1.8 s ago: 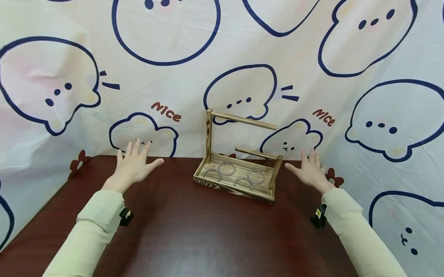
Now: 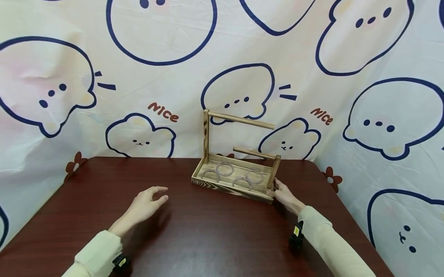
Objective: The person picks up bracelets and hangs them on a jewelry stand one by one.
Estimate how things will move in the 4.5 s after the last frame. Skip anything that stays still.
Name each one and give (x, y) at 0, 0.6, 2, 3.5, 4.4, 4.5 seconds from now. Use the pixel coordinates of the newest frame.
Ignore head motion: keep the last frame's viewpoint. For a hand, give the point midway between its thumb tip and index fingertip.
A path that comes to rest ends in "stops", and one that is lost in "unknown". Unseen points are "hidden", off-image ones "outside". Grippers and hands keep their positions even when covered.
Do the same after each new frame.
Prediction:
wooden jewelry stand: (234, 174) (232, 177) (230, 177) (220, 193) stops
left hand: (163, 192) (170, 189) (193, 178) (178, 199) (177, 203) (176, 203)
right hand: (267, 184) (265, 183) (261, 184) (253, 198) unknown

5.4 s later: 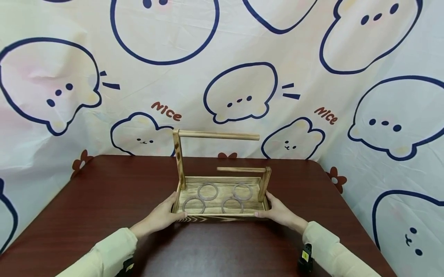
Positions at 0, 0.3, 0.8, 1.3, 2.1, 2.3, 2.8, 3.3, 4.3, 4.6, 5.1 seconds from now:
left hand: (178, 200) (184, 197) (217, 192) (235, 192) (244, 192) (244, 193) (245, 194) (248, 196) (247, 192) (245, 192) (237, 194)

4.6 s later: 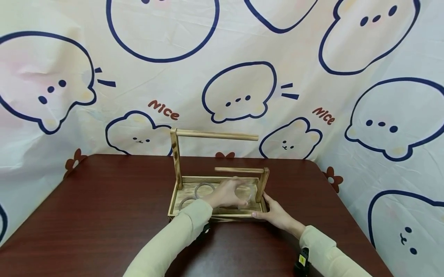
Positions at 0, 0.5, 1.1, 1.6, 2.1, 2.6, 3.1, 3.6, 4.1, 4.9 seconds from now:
translucent pale bracelet: (243, 193) (234, 195) (225, 198) (215, 195) (206, 188) (202, 178) (206, 173) (212, 170) (220, 169) (229, 168)
left hand: (243, 192) (235, 194) (226, 197) (214, 193) (204, 186) (201, 177) (205, 171) (210, 168) (218, 167) (227, 167)

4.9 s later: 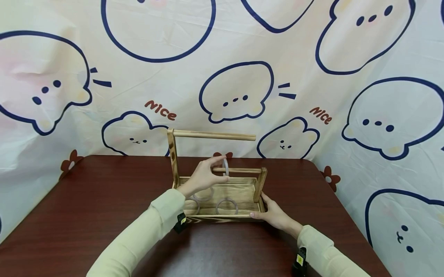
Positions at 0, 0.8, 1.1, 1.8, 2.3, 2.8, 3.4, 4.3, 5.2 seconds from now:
translucent pale bracelet: (226, 168) (232, 167) (232, 165) (238, 167) (240, 168) (241, 168) (245, 171) (248, 175) (246, 175)
left hand: (224, 167) (231, 167) (232, 165) (236, 167) (238, 169) (240, 169) (242, 171) (241, 167) (212, 164)

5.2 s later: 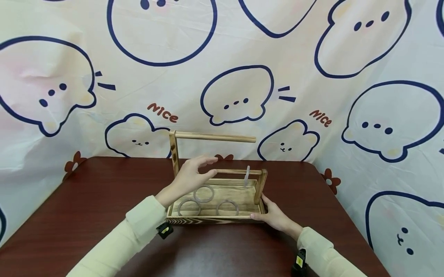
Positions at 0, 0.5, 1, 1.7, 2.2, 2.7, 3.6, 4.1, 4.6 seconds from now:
translucent pale bracelet: (228, 209) (228, 209) (228, 209) (228, 209) (227, 207) (228, 204) (229, 200) stops
left hand: (213, 165) (202, 181) (208, 193) (222, 203) (223, 206) (224, 202) (228, 198) stops

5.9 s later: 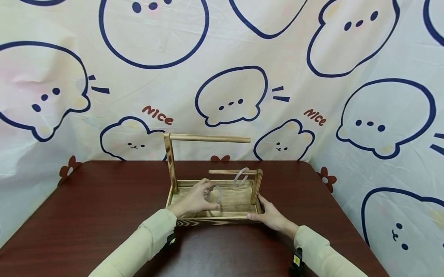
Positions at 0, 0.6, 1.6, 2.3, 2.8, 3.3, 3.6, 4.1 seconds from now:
translucent pale bracelet: (216, 197) (204, 191) (197, 184) (200, 174) (206, 171) (213, 171) (215, 170) (219, 171)
left hand: (215, 195) (201, 189) (195, 182) (199, 173) (205, 171) (211, 171) (213, 170) (217, 170)

